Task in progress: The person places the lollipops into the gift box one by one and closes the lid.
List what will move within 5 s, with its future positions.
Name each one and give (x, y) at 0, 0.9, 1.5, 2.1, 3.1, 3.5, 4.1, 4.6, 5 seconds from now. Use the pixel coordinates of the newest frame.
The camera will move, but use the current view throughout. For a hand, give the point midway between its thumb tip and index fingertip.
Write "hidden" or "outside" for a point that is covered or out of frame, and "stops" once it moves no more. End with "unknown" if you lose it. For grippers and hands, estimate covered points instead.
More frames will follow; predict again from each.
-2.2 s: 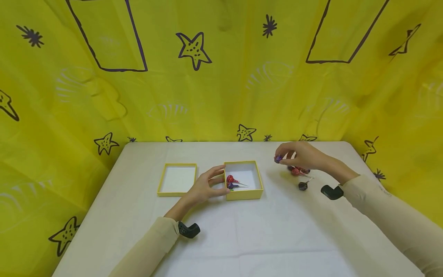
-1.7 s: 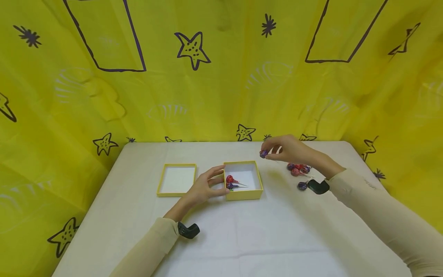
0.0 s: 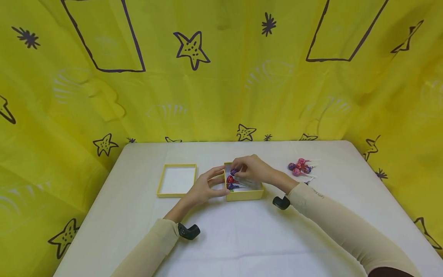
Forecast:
right hand: (236, 174) (234, 176) (232, 173) (231, 173) (247, 166) (251, 164) (272, 155) (292, 155) (299, 159)

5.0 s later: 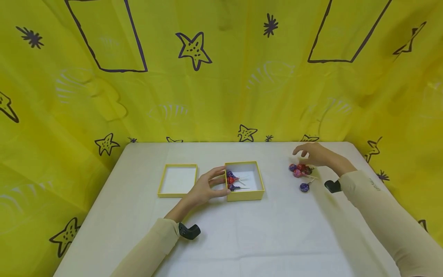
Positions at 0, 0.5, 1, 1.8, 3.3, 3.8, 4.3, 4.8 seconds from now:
pink lollipop: hidden (305, 163) (305, 163) (306, 160) (274, 148) (260, 152) (245, 162) (236, 174)
right hand: (300, 160) (306, 164) (306, 165) (307, 163) (276, 151) (262, 154) (248, 165) (239, 176)

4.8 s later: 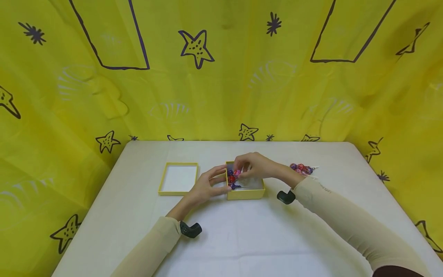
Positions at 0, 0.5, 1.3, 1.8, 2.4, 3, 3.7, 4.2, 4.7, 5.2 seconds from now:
right hand: (240, 175) (236, 180) (235, 181) (234, 181) (237, 179) (249, 169) (272, 164) (292, 177) (306, 187) (307, 190)

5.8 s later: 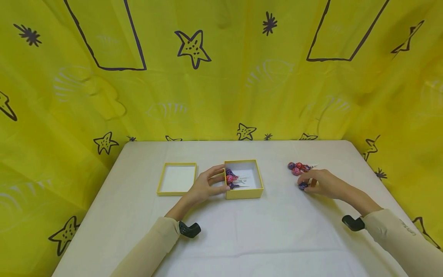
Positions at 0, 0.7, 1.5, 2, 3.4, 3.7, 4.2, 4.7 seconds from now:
purple lollipop: (302, 186) (297, 179) (271, 154) (256, 151) (235, 168) (233, 170) stops
right hand: (306, 189) (299, 181) (275, 155) (260, 152) (239, 169) (237, 171) stops

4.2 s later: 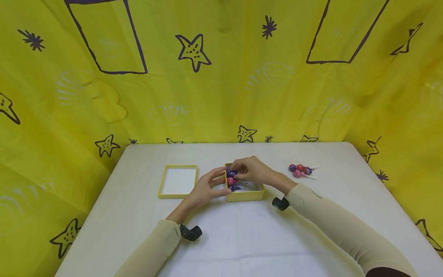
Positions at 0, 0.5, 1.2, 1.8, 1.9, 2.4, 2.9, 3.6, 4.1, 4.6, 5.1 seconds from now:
right hand: (236, 175) (235, 175) (236, 175) (247, 169) (249, 168) (267, 160) (283, 160) (292, 170) (291, 171) (292, 171) (292, 167)

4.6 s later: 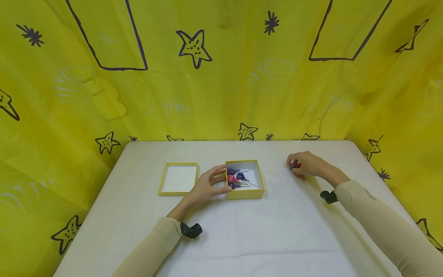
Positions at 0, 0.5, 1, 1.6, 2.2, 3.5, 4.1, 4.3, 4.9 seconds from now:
dark purple lollipop: (293, 165) (292, 162) (289, 154) (275, 154) (258, 157) (235, 183) stops
right hand: (293, 170) (293, 166) (290, 159) (277, 157) (260, 160) (239, 185) stops

